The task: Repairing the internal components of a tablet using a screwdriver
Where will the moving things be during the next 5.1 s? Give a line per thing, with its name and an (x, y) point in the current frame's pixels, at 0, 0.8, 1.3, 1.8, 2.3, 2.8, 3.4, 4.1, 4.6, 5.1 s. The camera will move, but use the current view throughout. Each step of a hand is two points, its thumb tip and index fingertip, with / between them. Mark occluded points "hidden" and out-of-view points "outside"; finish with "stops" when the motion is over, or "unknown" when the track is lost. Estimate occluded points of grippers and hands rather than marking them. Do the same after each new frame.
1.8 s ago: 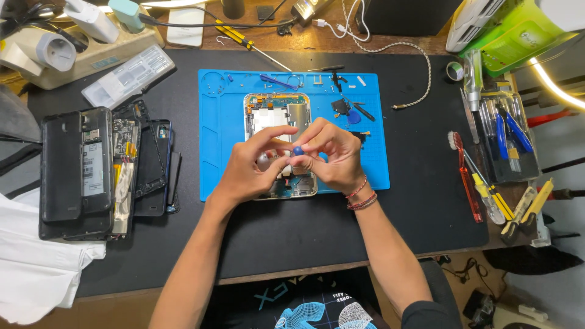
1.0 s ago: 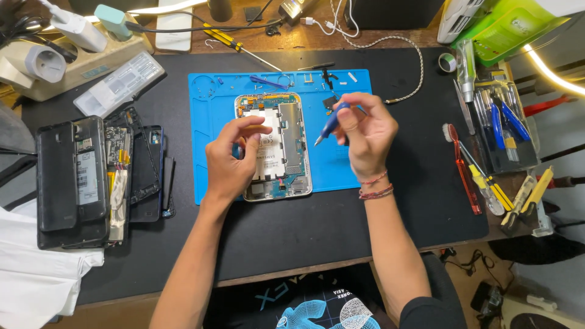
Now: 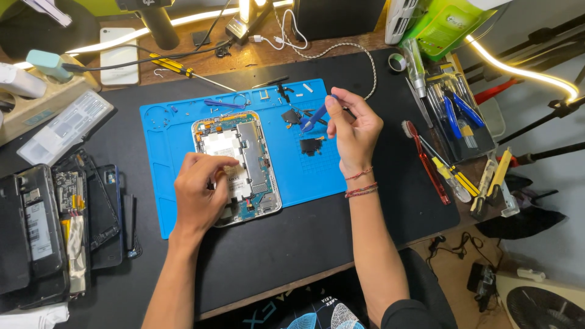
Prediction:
small blue-handled screwdriver: (314, 118) (310, 121) (309, 122) (308, 122) (264, 142) (258, 144) (260, 143) (257, 144) stops
left hand: (217, 171)/(236, 165) (219, 171)/(236, 167) (219, 170)/(236, 166) (219, 171)/(236, 167) (226, 174)/(235, 167) (238, 170)/(238, 164) (231, 166)/(233, 165) stops
right hand: (328, 100)/(333, 91) (316, 106)/(323, 97) (315, 107)/(322, 98) (322, 103)/(327, 96) (274, 127)/(276, 118) (268, 130)/(269, 120) (272, 128)/(272, 118) (272, 129)/(271, 119) (269, 133)/(269, 123) (268, 135)/(268, 124)

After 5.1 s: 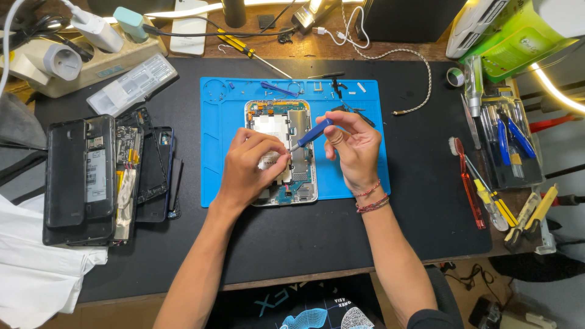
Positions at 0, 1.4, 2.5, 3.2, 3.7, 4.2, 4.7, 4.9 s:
small blue-handled screwdriver: (310, 135) (310, 136) (327, 116) (332, 139) (310, 158) (298, 166) (297, 171) (297, 171)
left hand: (285, 151)/(283, 155) (286, 152)/(283, 155) (251, 139)/(265, 137) (255, 139)/(267, 144) (254, 139)/(266, 143) (254, 139)/(266, 143) (270, 154)/(276, 149) (296, 181)/(298, 163)
right hand: (326, 125)/(327, 114) (325, 126)/(326, 117) (340, 110)/(344, 98) (338, 126)/(343, 118) (311, 151)/(315, 139) (297, 162)/(301, 151) (292, 172)/(298, 161) (290, 178)/(299, 163)

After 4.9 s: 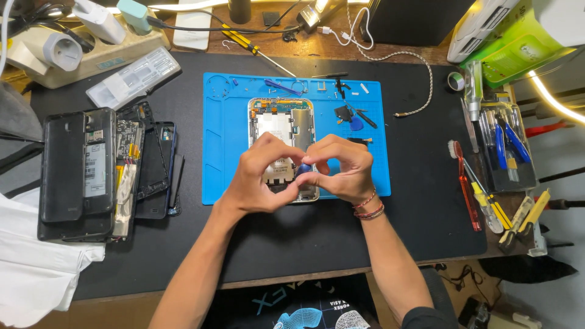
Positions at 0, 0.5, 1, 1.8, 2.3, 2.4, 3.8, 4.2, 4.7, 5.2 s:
left hand: (302, 180)/(304, 162) (303, 176)/(296, 171) (307, 176)/(299, 168) (304, 182)/(299, 170) (305, 186)/(302, 169) (304, 185)/(301, 170) (296, 183)/(293, 176) (300, 184)/(298, 174) stops
right hand: (296, 177)/(306, 162) (303, 168)/(296, 160) (300, 169)/(301, 159) (292, 185)/(300, 171) (296, 181)/(307, 170) (298, 182)/(309, 170) (298, 176)/(293, 170) (301, 183)/(303, 172) (296, 185)/(305, 172) (296, 181)/(303, 169)

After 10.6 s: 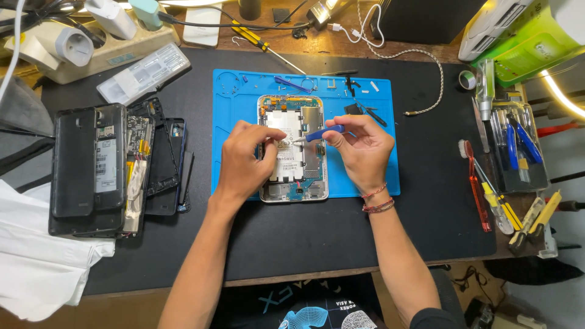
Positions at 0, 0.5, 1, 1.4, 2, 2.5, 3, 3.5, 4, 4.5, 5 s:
left hand: (268, 142)/(283, 139) (269, 142)/(284, 139) (292, 149)/(295, 142) stops
right hand: (325, 130)/(336, 118) (326, 130)/(337, 119) (338, 126)/(344, 117) stops

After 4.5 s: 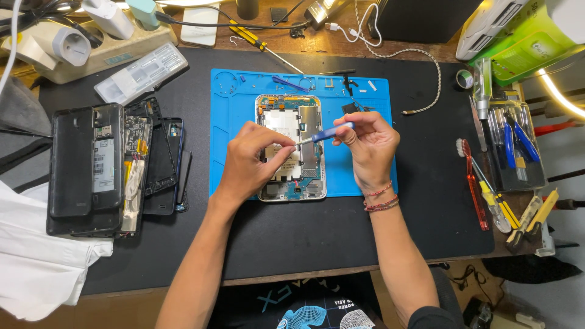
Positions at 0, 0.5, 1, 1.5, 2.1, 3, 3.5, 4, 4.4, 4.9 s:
small blue-handled screwdriver: (325, 133) (325, 133) (324, 135) (326, 128) (338, 126) (312, 144) (272, 172) (266, 172) (265, 171) (261, 172)
left hand: (291, 145)/(294, 143) (291, 146)/(294, 143) (290, 145)/(292, 144) (294, 150)/(294, 140) (265, 130)/(270, 126) (248, 128)/(252, 122) (247, 131)/(250, 128) (245, 132)/(248, 130) (254, 182)/(263, 164) (263, 182)/(260, 174)
right hand: (338, 126)/(346, 118) (338, 125)/(346, 118) (333, 130)/(342, 118) (331, 127)/(343, 107) (345, 119)/(355, 103) (314, 143)/(324, 123) (269, 178)/(277, 157) (263, 177)/(271, 157) (261, 177)/(271, 156) (263, 174)/(258, 163)

